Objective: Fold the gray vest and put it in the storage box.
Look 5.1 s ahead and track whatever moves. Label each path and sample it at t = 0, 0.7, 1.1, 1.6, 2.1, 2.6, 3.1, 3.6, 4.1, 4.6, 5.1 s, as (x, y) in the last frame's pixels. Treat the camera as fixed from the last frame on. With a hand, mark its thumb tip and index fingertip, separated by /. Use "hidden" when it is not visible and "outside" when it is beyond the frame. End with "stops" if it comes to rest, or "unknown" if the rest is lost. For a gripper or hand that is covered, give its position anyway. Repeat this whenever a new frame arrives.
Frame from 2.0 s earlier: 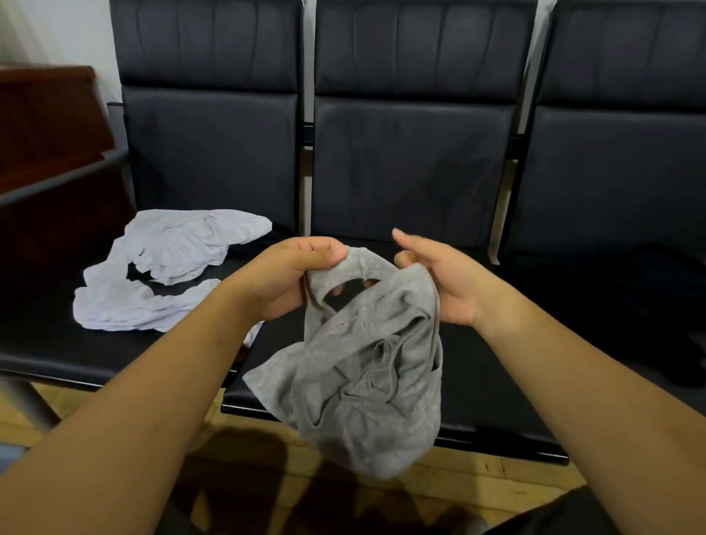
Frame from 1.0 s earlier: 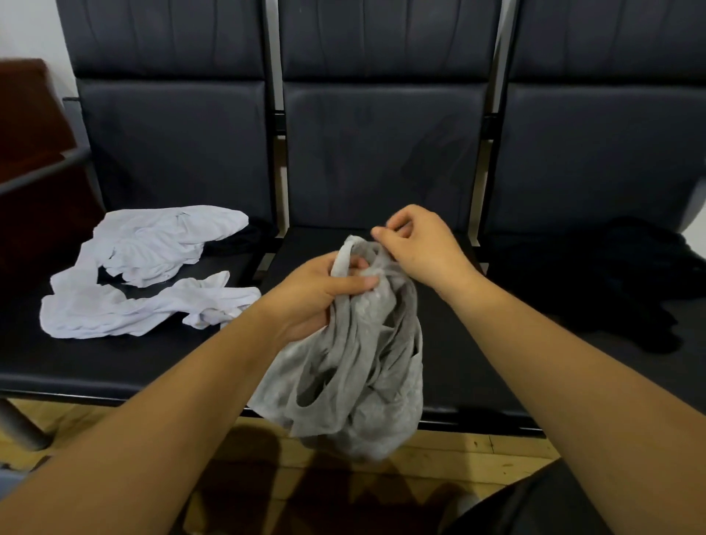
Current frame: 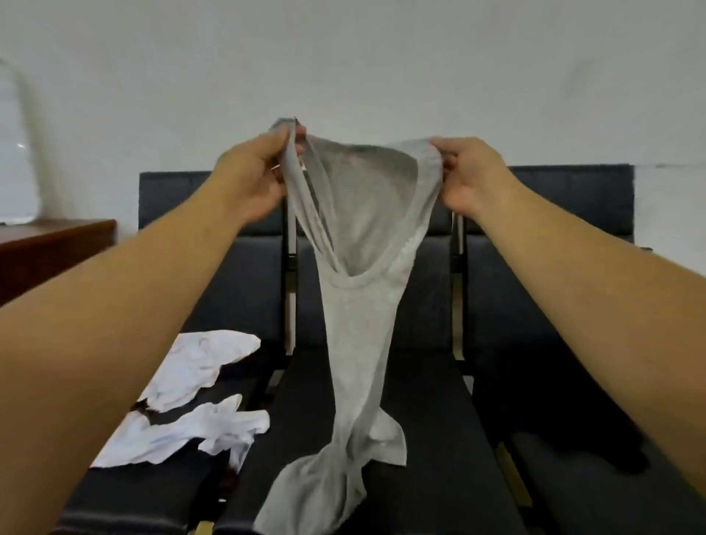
gray vest: (359, 314) (366, 311) (353, 325) (356, 346) (361, 341) (352, 364) (361, 380) (366, 366) (366, 327) (363, 320) (356, 337)
left hand: (288, 132)/(302, 136) (277, 148)/(265, 173) (304, 149)/(313, 163) (329, 169)/(340, 179) (377, 276)/(370, 270) (347, 239)/(346, 241) (350, 273)/(368, 297) (307, 269)/(313, 289) (257, 241)/(270, 246) (246, 226)/(266, 235) (231, 247)/(249, 255)
right hand: (429, 147)/(422, 149) (422, 143)/(415, 150) (392, 160)/(383, 152) (331, 191)/(337, 197) (361, 186)/(360, 189) (373, 312)/(375, 312) (384, 287)/(367, 286) (406, 273)/(399, 270) (439, 251)/(425, 251) (449, 253)/(437, 252) (456, 261)/(441, 261)

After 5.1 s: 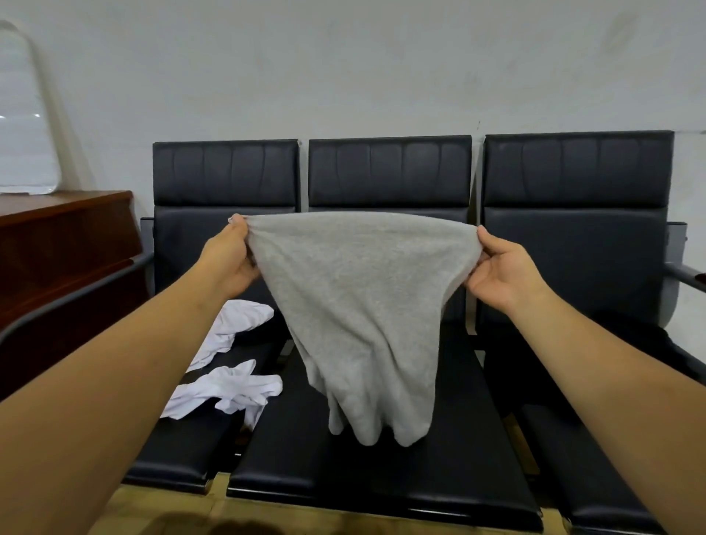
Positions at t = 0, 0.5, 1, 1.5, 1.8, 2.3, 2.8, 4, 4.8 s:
gray vest: (367, 309) (356, 350) (340, 375) (350, 377) (371, 373) (365, 260) (395, 304) (362, 372) (352, 346)
left hand: (243, 216)/(261, 225) (315, 226)/(318, 233) (342, 274)/(336, 288) (321, 280)/(329, 286) (262, 317)/(264, 317) (255, 204)/(263, 199) (244, 229)/(255, 231) (291, 284)/(310, 288) (263, 278)/(301, 283)
right hand: (473, 233)/(457, 234) (420, 250)/(402, 254) (399, 267)/(388, 276) (396, 275)/(385, 277) (441, 304)/(427, 313) (459, 207)/(446, 212) (483, 193)/(454, 210) (426, 284)/(408, 291) (456, 268)/(413, 298)

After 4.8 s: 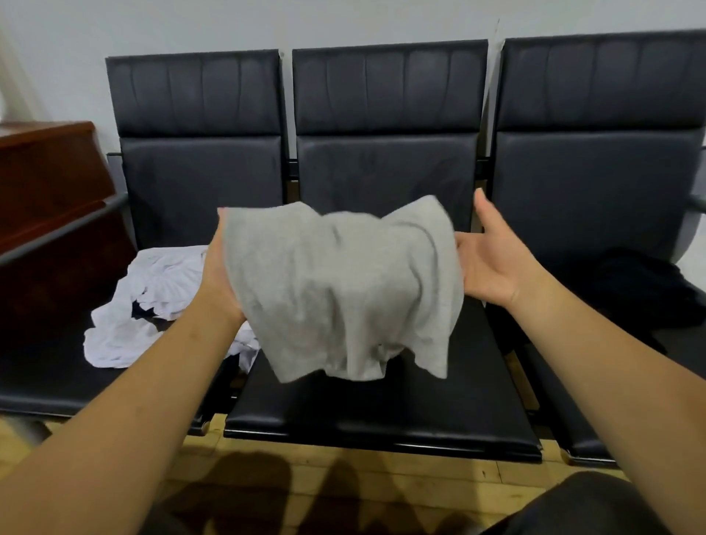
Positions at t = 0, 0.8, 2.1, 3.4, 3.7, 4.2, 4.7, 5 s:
gray vest: (347, 287) (361, 331) (359, 383) (367, 333) (367, 338) (374, 359) stops
left hand: (240, 210)/(285, 217) (280, 269)/(310, 279) (287, 329)/(304, 336) (307, 357)/(308, 367) (311, 392)/(294, 392) (328, 348)/(322, 328) (321, 304)/(314, 297) (328, 292)/(326, 282)
right hand: (469, 194)/(417, 232) (437, 257)/(406, 272) (429, 341)/(410, 339) (450, 358)/(448, 354) (451, 365)/(453, 366) (438, 341)/(437, 331) (435, 303)/(439, 316) (423, 289)/(426, 277)

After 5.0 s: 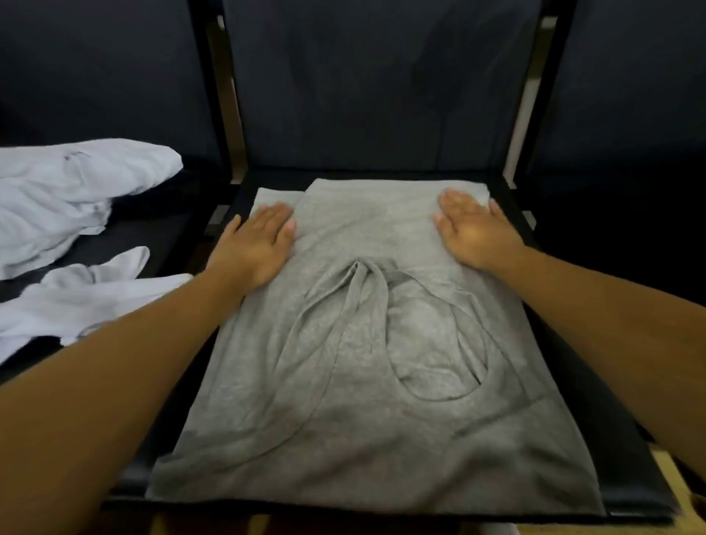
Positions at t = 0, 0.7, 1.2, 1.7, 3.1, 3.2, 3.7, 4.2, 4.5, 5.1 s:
gray vest: (370, 347) (385, 335) (390, 336) (380, 310) (378, 343) (378, 340) (380, 329) (387, 280) (408, 115) (400, 133)
left hand: (289, 224)/(287, 206) (370, 286)/(343, 297) (291, 209)/(323, 213) (313, 303)/(270, 307) (214, 423)/(230, 403) (199, 433)/(228, 386) (176, 323)/(189, 283) (145, 213)/(164, 209) outside unknown
right hand: (441, 216)/(444, 196) (433, 270)/(464, 279) (502, 188)/(477, 204) (486, 292)/(503, 308) (546, 434)/(523, 398) (562, 402)/(525, 347) (594, 406)/(554, 366) (625, 237)/(615, 221) outside unknown

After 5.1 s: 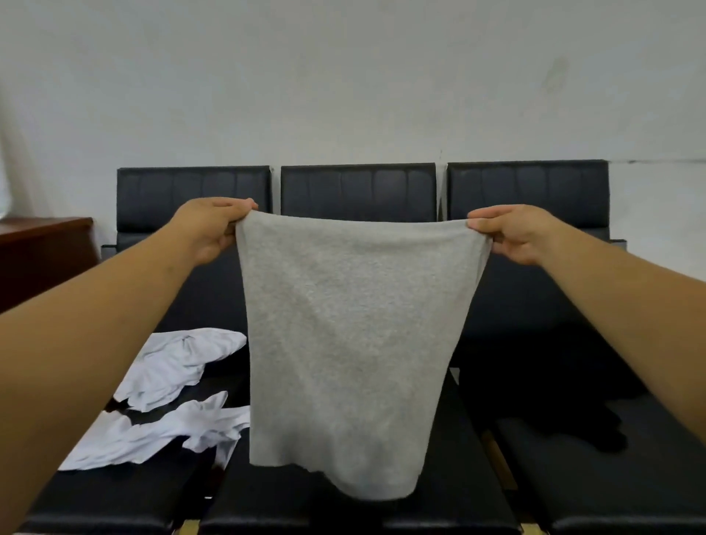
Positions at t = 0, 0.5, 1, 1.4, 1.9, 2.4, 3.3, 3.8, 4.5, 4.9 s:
gray vest: (353, 342) (352, 297) (352, 321) (346, 423) (355, 452) (355, 452) (355, 452) (359, 440) (346, 391) (348, 433)
left hand: (251, 204)/(256, 207) (255, 220)/(250, 214) (248, 317)/(250, 318) (249, 468)/(236, 472) (288, 433)/(288, 428) (291, 393)/(283, 393) (295, 375)/(286, 374) (292, 362)/(292, 358) (274, 349)/(275, 348) (283, 460)/(279, 455)
right hand: (468, 226)/(466, 218) (439, 215)/(443, 212) (457, 320)/(459, 318) (462, 457)/(463, 456) (406, 410)/(409, 411) (411, 395)/(413, 397) (413, 369)/(421, 355) (411, 366)/(418, 358) (415, 359)/(417, 353) (438, 441)/(430, 446)

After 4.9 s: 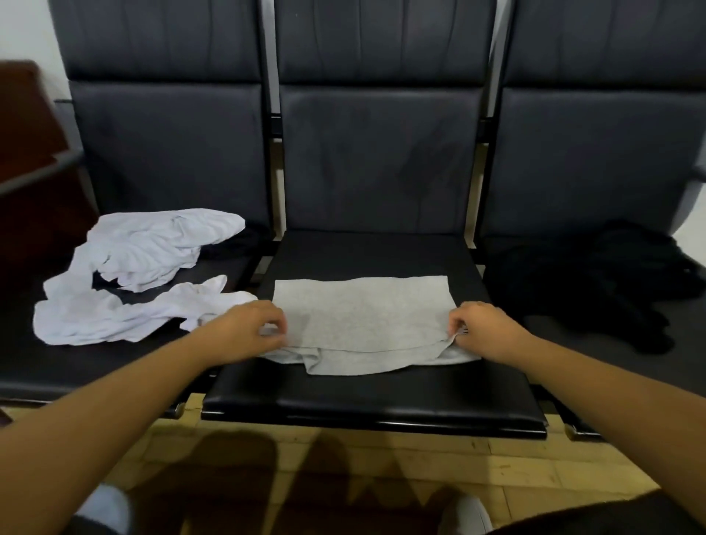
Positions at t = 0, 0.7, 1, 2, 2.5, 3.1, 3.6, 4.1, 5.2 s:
gray vest: (364, 323) (367, 320) (367, 319) (364, 320) (361, 322) (358, 324) (361, 326) (362, 324) (393, 332)
left hand: (288, 347)/(284, 341) (285, 321)/(308, 326) (315, 362)/(308, 346) (306, 346)/(308, 342) (272, 351)/(298, 353) (284, 353)/(280, 351) (293, 319)/(255, 310) (293, 311)/(280, 313) (347, 304)/(333, 317)
right hand: (462, 335)/(453, 340) (463, 323)/(456, 323) (447, 335)/(440, 324) (425, 342)/(424, 339) (449, 370)/(440, 359) (436, 360)/(435, 349) (441, 365)/(445, 356) (396, 345)/(399, 318) (425, 328)/(430, 331)

